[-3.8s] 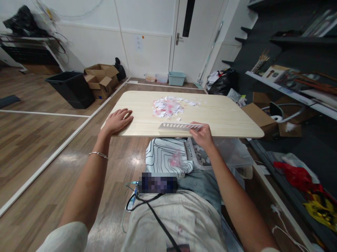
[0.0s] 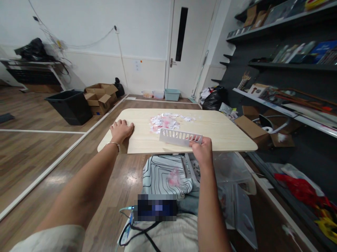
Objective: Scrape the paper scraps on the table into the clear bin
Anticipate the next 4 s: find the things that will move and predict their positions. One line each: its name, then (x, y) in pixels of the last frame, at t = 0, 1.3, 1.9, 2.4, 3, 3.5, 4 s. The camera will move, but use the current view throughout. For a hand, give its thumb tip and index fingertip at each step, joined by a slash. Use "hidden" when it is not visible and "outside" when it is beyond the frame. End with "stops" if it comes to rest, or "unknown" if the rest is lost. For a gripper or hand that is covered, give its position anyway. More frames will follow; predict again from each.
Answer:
white slotted plastic scraper: (180, 138) (189, 148) (190, 151) (183, 145) (173, 152) (186, 144) (192, 144)
right hand: (189, 142)/(188, 143) (196, 151)/(196, 153) (200, 152)/(198, 152) (191, 149)/(188, 149) (180, 152)/(175, 152) (193, 149)/(193, 148) (201, 150)/(198, 147)

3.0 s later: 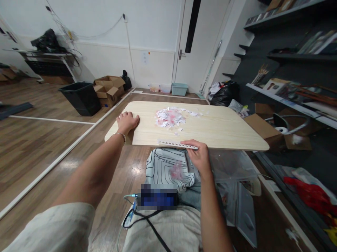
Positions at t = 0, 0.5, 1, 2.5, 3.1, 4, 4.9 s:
white slotted plastic scraper: (178, 145) (192, 138) (198, 139) (197, 140) (199, 142) (202, 141) (201, 138)
right hand: (185, 146)/(180, 145) (199, 143)/(199, 143) (207, 145)/(204, 142) (204, 145)/(203, 144) (206, 146)/(206, 145) (209, 146)/(207, 145) (206, 140)/(204, 145)

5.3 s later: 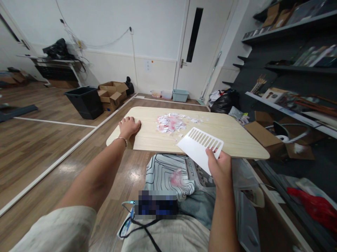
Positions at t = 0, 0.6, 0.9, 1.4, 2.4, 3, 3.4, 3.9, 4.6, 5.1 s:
white slotted plastic scraper: (200, 147) (205, 147) (203, 146) (189, 149) (194, 148) (198, 147) (200, 149) (183, 149) (195, 145) (196, 147)
right hand: (206, 148)/(205, 153) (210, 148)/(209, 152) (208, 147)/(207, 152) (195, 149)/(191, 148) (199, 152)/(196, 151) (205, 153)/(202, 150) (206, 153)/(205, 152) (191, 153)/(187, 151) (201, 150)/(198, 147) (203, 152)/(200, 149)

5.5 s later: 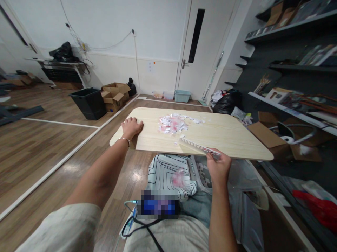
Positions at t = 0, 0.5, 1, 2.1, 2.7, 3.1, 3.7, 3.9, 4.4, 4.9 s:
white slotted plastic scraper: (200, 148) (202, 147) (200, 148) (187, 150) (195, 145) (200, 145) (198, 146) stops
right hand: (206, 153)/(204, 150) (210, 154)/(207, 150) (207, 155)/(204, 151) (195, 154)/(192, 152) (201, 151)/(200, 148) (206, 152)/(205, 148) (204, 153)/(201, 150) stops

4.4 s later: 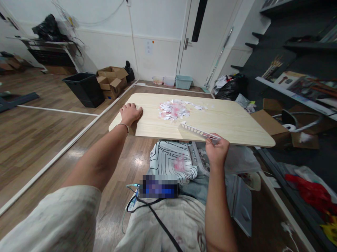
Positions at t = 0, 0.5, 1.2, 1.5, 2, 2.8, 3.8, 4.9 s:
white slotted plastic scraper: (200, 133) (199, 134) (199, 132) (199, 131) (197, 130) (197, 129) (201, 117) (195, 126)
container covered with a striped bag: (172, 161) (172, 161) (172, 161) (172, 158) (171, 153) stops
left hand: (141, 108)/(135, 107) (141, 108)/(136, 108) (157, 151)/(149, 147) (156, 143)/(155, 147) (155, 137)/(153, 142) (156, 138)/(153, 143) (136, 107)/(134, 110) (136, 108)/(134, 110)
right hand: (206, 139)/(203, 137) (208, 139)/(205, 137) (206, 138)/(202, 136) (206, 138)/(201, 135) (206, 138)/(201, 133) (204, 136)/(199, 130) (208, 119)/(209, 120) (204, 124)/(210, 125)

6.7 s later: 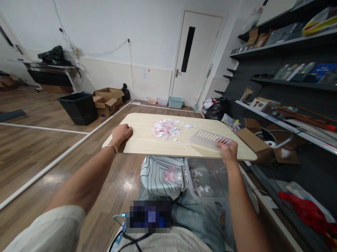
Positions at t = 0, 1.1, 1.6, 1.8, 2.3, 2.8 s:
white slotted plastic scraper: (210, 140) (202, 147) (211, 143) (212, 138) (206, 149) (216, 152)
right hand: (216, 143)/(217, 143) (210, 148)/(209, 147) (215, 145)/(219, 144) (214, 144)/(215, 143) (214, 150)/(210, 149) (217, 150)/(215, 152)

